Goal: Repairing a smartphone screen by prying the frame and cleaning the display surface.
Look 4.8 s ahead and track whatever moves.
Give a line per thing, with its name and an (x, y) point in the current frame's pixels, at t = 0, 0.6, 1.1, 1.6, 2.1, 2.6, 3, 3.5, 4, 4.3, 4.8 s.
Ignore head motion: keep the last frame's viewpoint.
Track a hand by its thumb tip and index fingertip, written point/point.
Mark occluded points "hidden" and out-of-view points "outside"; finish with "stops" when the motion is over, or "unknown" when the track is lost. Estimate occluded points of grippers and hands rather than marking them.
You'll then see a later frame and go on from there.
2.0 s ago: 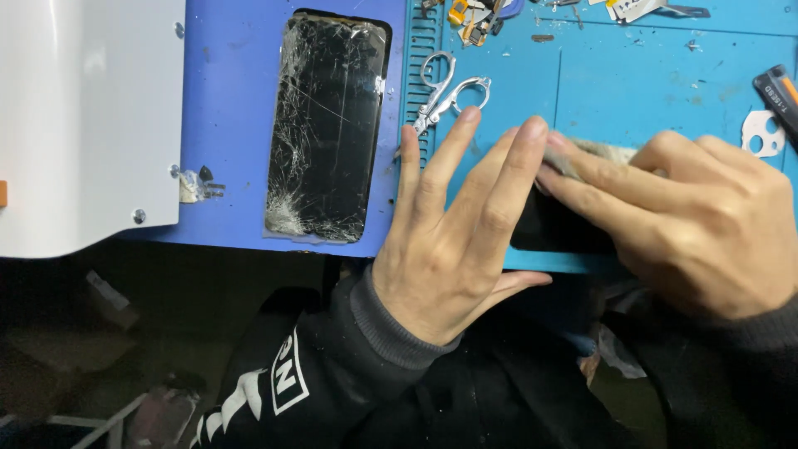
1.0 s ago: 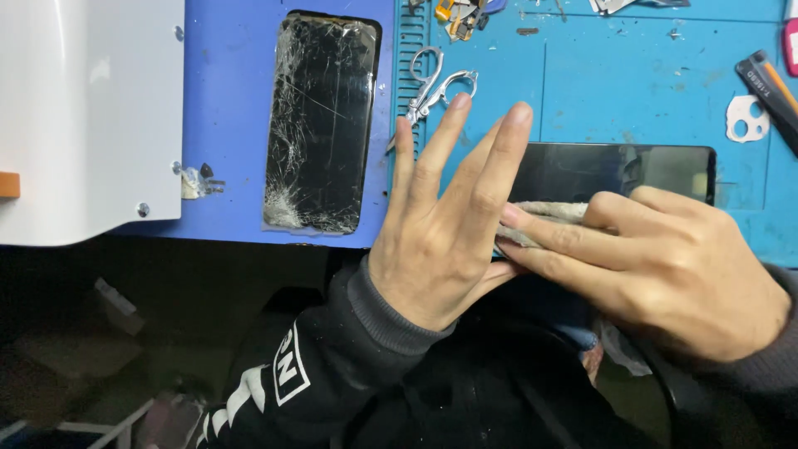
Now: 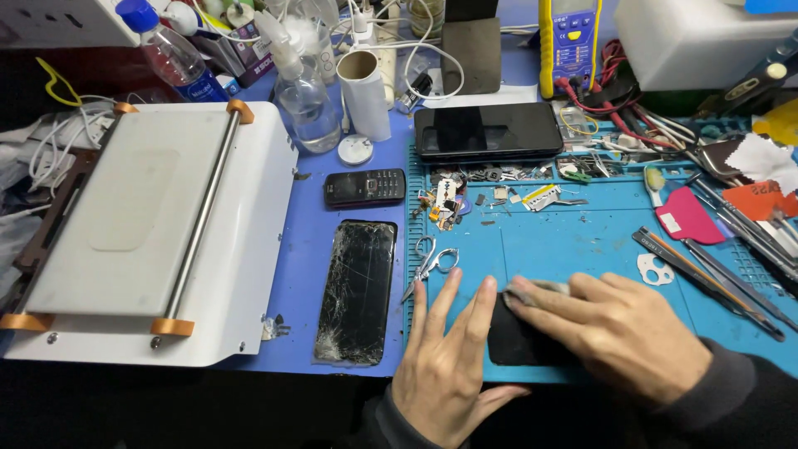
small grey cleaning cloth: (534, 289) (515, 321) (516, 327) (521, 350) (544, 345) (578, 364) (624, 323) (640, 318) (618, 319) (578, 317) (550, 350)
left hand: (525, 396)/(485, 287) (526, 389)/(486, 284) (529, 394)/(489, 285) (530, 393)/(489, 286) (524, 390)/(492, 289) (535, 401)/(489, 302) (534, 403)/(488, 304) (540, 403)/(494, 297) stops
right hand: (566, 343)/(511, 287) (546, 370)/(503, 336) (544, 376)/(501, 346) (559, 403)/(508, 369) (577, 395)/(529, 356) (620, 405)/(561, 362) (670, 376)/(611, 321) (663, 347)/(639, 330) (648, 361)/(612, 322) (638, 369)/(572, 321) (593, 404)/(537, 354)

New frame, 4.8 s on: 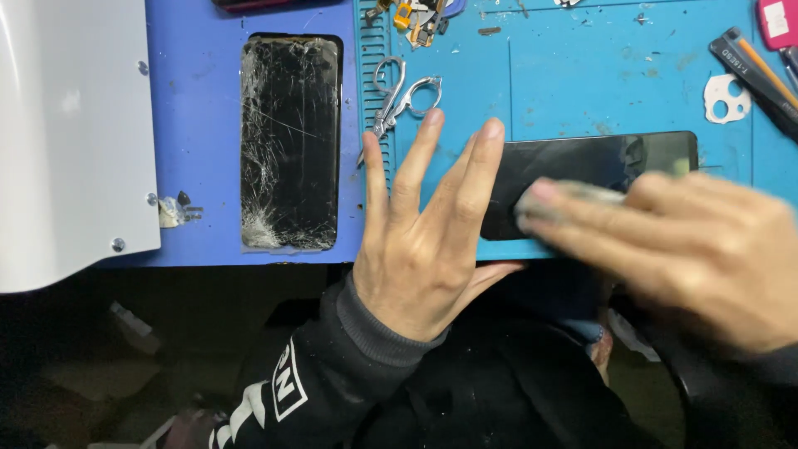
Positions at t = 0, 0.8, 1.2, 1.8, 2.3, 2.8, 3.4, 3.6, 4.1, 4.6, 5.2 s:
small grey cleaning cloth: (561, 198) (559, 170) (551, 223) (531, 216) (567, 213) (612, 196) (644, 161) (652, 162) (626, 186) (646, 204) (613, 175)
left hand: (540, 262)/(491, 131) (537, 270)/(485, 139) (532, 263)/(484, 136) (527, 257)/(498, 136) (536, 263)/(506, 142) (533, 268)/(511, 147) (529, 268)/(508, 148) (531, 269)/(510, 147) (538, 267)/(508, 142) stops
right hand: (606, 265)/(542, 204) (601, 238)/(538, 172) (609, 288)/(528, 228) (568, 273)/(507, 232) (616, 273)/(545, 221) (673, 235)/(612, 194) (684, 246)/(608, 184) (696, 249)/(618, 183) (683, 263)/(605, 191) (703, 262)/(612, 200) (665, 251)/(591, 182)

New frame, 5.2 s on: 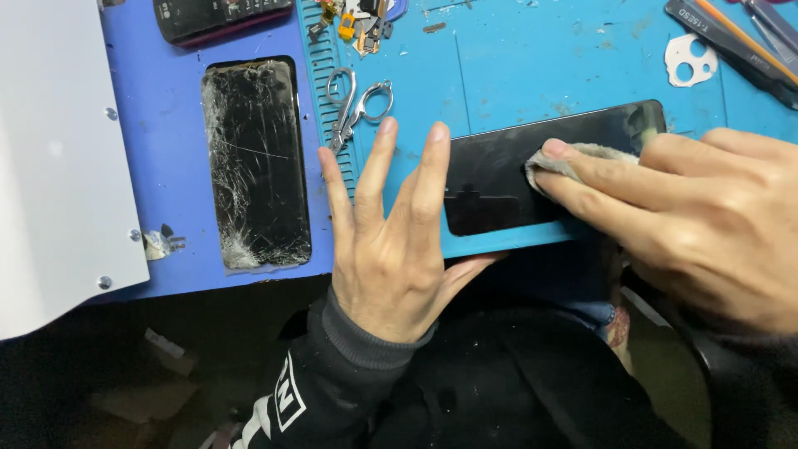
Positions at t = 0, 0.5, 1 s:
small grey cleaning cloth: (572, 156) (640, 110) (699, 128)
left hand: (507, 257)/(435, 142) (507, 256)/(443, 141) (516, 254)/(452, 145)
right hand: (637, 227)/(550, 166) (672, 210)/(601, 142) (729, 217)/(649, 167)

